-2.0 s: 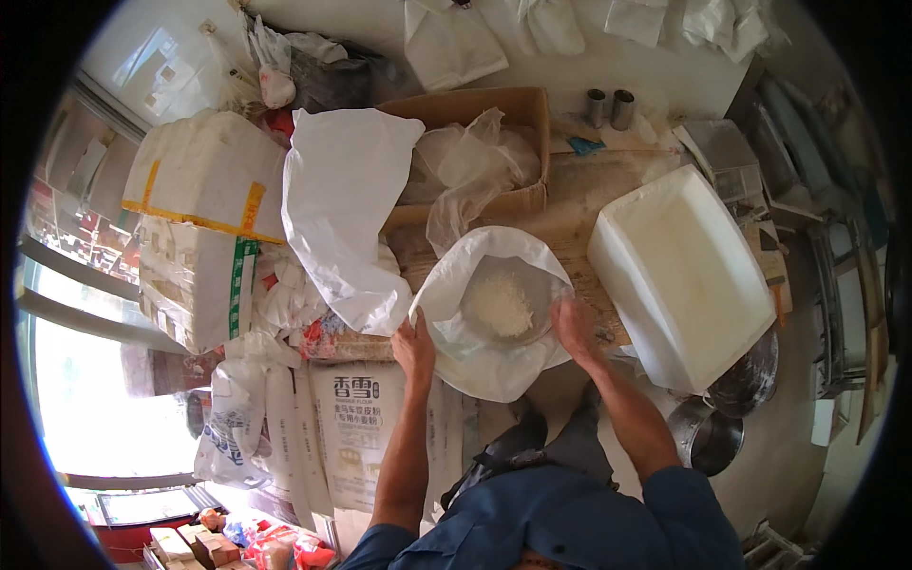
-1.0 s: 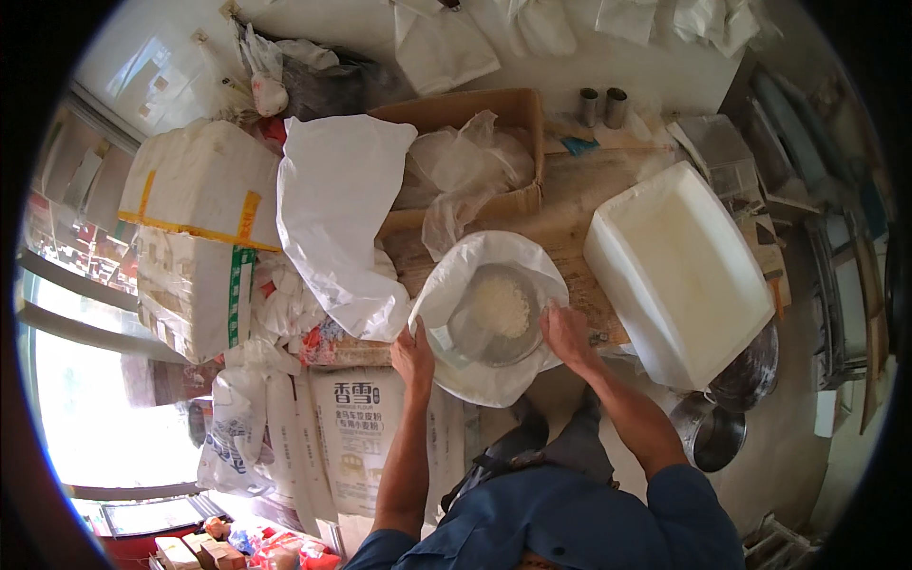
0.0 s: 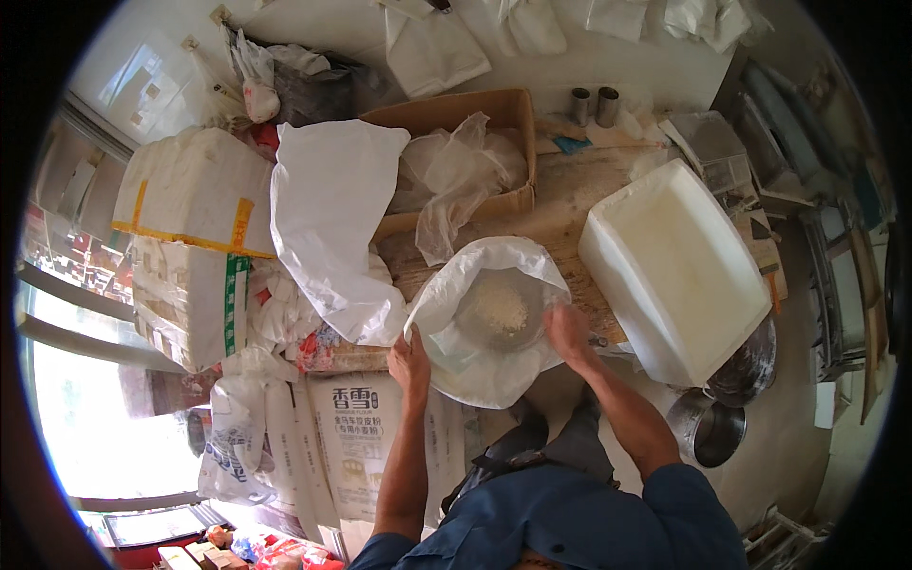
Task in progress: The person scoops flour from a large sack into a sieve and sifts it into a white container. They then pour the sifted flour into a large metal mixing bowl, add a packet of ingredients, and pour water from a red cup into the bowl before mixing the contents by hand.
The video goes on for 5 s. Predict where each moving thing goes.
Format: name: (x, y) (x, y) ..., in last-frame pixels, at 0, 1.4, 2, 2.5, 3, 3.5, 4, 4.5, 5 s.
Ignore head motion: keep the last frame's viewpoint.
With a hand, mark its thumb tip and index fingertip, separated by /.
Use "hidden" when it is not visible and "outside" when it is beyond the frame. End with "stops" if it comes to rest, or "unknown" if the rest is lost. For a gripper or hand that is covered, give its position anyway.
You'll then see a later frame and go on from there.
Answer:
round metal mesh sieve: (500, 311) (603, 277) (708, 200) (683, 256) (710, 244) stops
open white woven sack with rolled rim: (484, 325) (465, 321) (514, 317) stops
left hand: (413, 327)/(407, 325) (395, 328)/(385, 329) (550, 351)/(517, 336) (599, 375)/(570, 365) (703, 232)/(692, 222) (695, 241)/(696, 243) (701, 243)/(701, 241) (685, 230)/(675, 219) (721, 261)/(713, 248)
right hand: (546, 312)/(553, 311) (665, 291)/(669, 291) (740, 248)/(737, 259) (699, 282)/(704, 291) (736, 278)/(737, 292) (733, 283)/(738, 296) stops

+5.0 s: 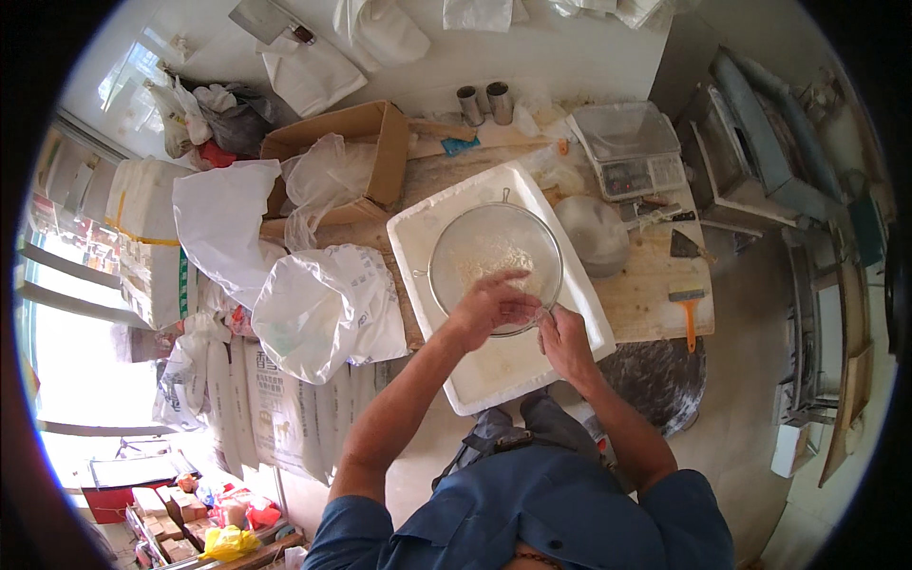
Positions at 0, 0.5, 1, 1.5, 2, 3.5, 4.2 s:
round metal mesh sieve: (496, 266) (501, 263) (487, 276) (487, 283) (494, 294) (478, 290) (481, 290)
left hand: (512, 286)/(521, 269) (484, 252)/(491, 234) (499, 241)/(511, 234) (441, 257)/(447, 239) (493, 300)/(501, 290) (396, 283)/(395, 270) (395, 298)/(402, 303)
right hand: (538, 317)/(545, 327) (542, 310)/(549, 323) (532, 315)/(543, 325) (540, 306)/(550, 315) (546, 316)/(556, 325) (535, 304)/(546, 307) (539, 303)/(551, 309)

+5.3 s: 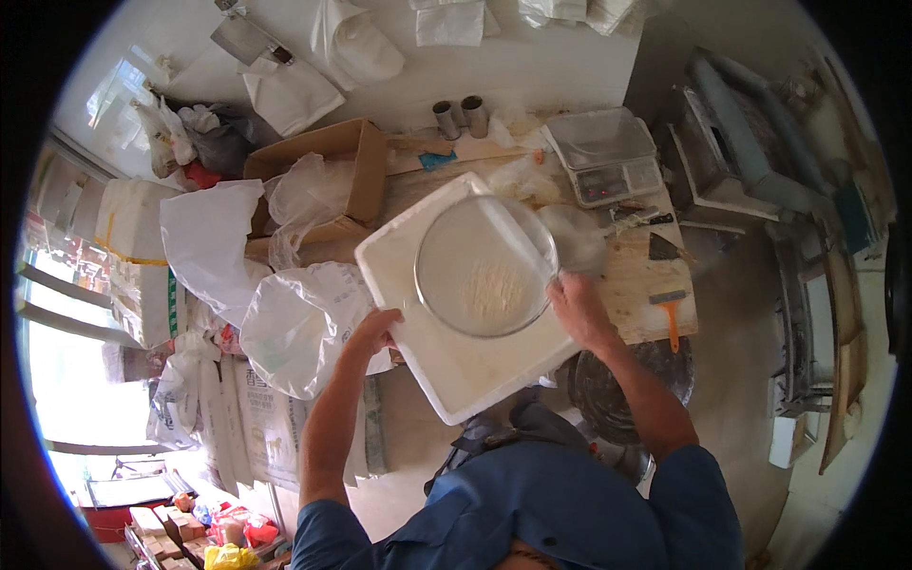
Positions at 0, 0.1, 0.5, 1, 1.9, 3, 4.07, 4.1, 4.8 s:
round metal mesh sieve: (486, 266) (520, 233) (604, 214) (596, 190) (402, 324) (534, 273) (361, 323) (359, 324) hidden
white foam box: (467, 299) (458, 298) (403, 275) (397, 268) (407, 278) (270, 271) (214, 319) (216, 315) (261, 315)
left hand: (402, 312)/(405, 311) (389, 321)/(392, 318) (340, 335)/(337, 325) (366, 342)/(357, 337) (410, 365)/(400, 354) (297, 358)/(289, 344) (257, 374)/(248, 369) (260, 370)/(252, 365) (287, 389)/(276, 383)
right hand: (552, 281)/(560, 293) (582, 264)/(584, 278) (621, 252)/(627, 245) (632, 243)/(633, 238) (469, 349)/(465, 344) (579, 324)/(584, 340) (384, 309)/(399, 313) (381, 310)/(397, 314) (371, 259)/(367, 250)

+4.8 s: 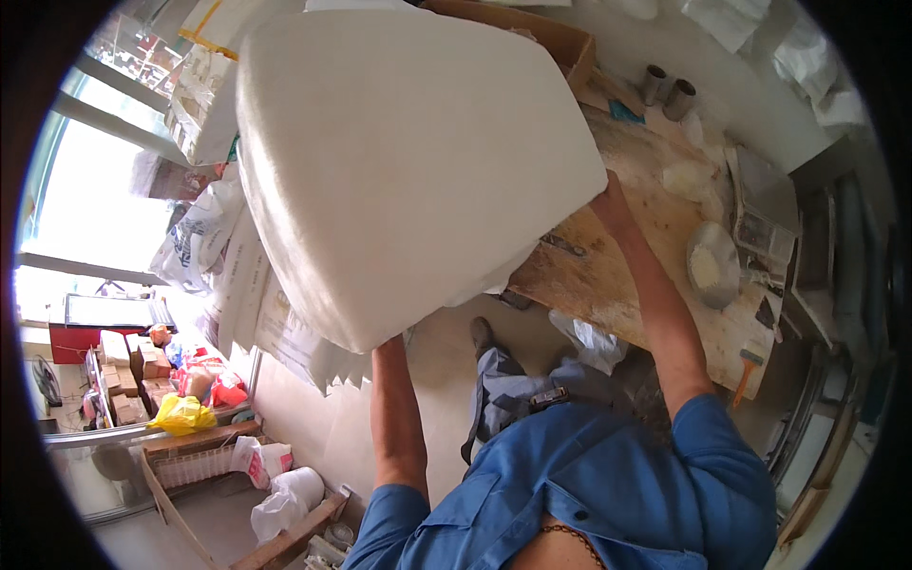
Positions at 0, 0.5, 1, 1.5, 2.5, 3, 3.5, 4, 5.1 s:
white foam box: (410, 171) (400, 204) (410, 206) (409, 126) (434, 262) (333, 186) (261, 345) (205, 236) (141, 233)
left hand: (379, 273)/(366, 259) (381, 308)/(369, 294) (377, 276)/(364, 257) (360, 228)/(348, 214) (408, 304)/(400, 291) (379, 273)/(371, 259) (331, 388)/(330, 381) (242, 297)/(245, 296) (168, 268)/(171, 275)
right hand: (576, 177)/(572, 165) (565, 193)/(564, 173) (568, 196)/(569, 179) (683, 121)/(687, 92) (603, 192)/(593, 178) (570, 95)/(556, 72) (514, 264)/(506, 239) (497, 268)/(490, 249) (437, 234)/(435, 231)

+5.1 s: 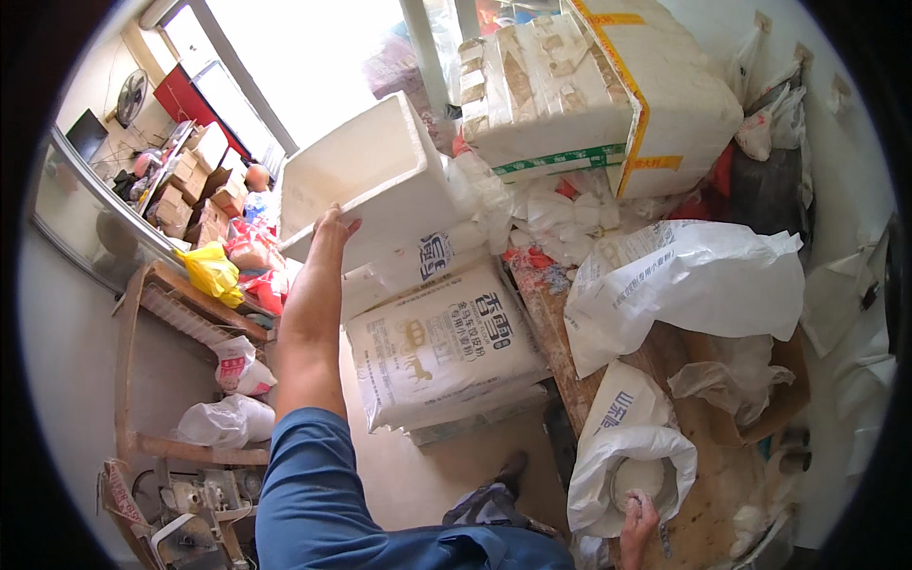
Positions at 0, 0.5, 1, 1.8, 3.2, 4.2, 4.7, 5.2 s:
round metal mesh sieve: (641, 480) (642, 483) (637, 485) (633, 472) (625, 465) (626, 460) (637, 458) (628, 464)
white foam box: (365, 182) (393, 149) (410, 172) stops
open white woven sack with rolled rim: (627, 459) (627, 459) (627, 459) (630, 477) (631, 478) (615, 461) (631, 469) (625, 468)
left hand: (336, 199)/(333, 206) (361, 155)/(366, 167) (366, 168)/(362, 166) (621, 459)/(628, 440) (618, 452)/(626, 434) (571, 499)/(563, 480) (585, 492)/(580, 489) (582, 492)/(575, 492)
right hand: (634, 502)/(632, 494) (641, 509)/(639, 507) (653, 529)/(659, 526) (649, 506)/(643, 514) (645, 504)/(642, 507) (650, 497)/(644, 503) (658, 495)/(653, 502) (658, 498)/(654, 503)

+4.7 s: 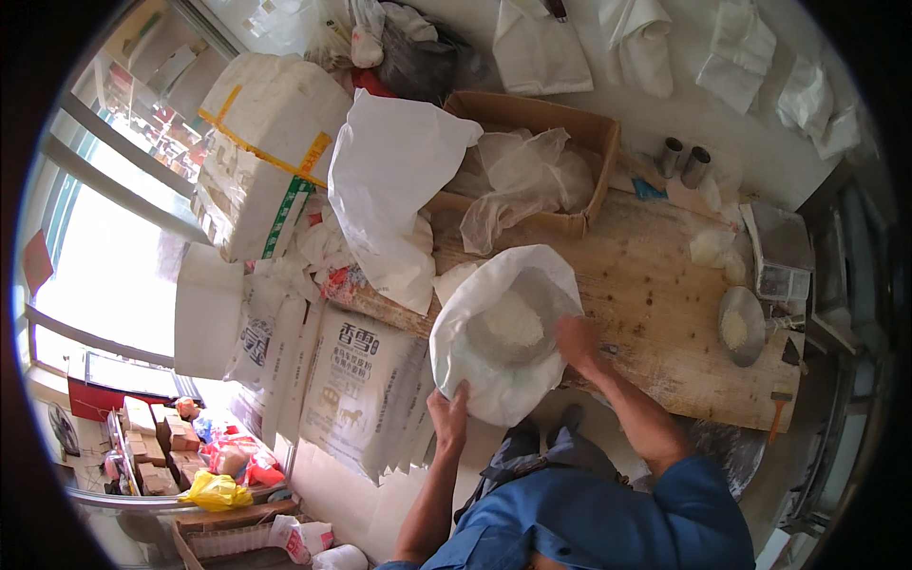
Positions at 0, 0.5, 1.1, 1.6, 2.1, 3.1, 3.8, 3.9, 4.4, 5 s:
round metal mesh sieve: (513, 319) (506, 331) (503, 341) (510, 329) (515, 329) stops
left hand: (462, 383)/(464, 384) (459, 385)/(462, 389) (459, 388)/(461, 392) (473, 381)/(458, 373) (485, 377)/(467, 367) (487, 381)/(470, 364) stops
right hand: (555, 325)/(564, 333) (555, 327)/(563, 334) (555, 331)/(562, 336) (553, 336)/(561, 340) (556, 340)/(561, 346) (513, 356)/(506, 344) (500, 350)/(495, 342) (514, 353)/(511, 347) (520, 345)/(521, 341) (511, 334)/(504, 322)

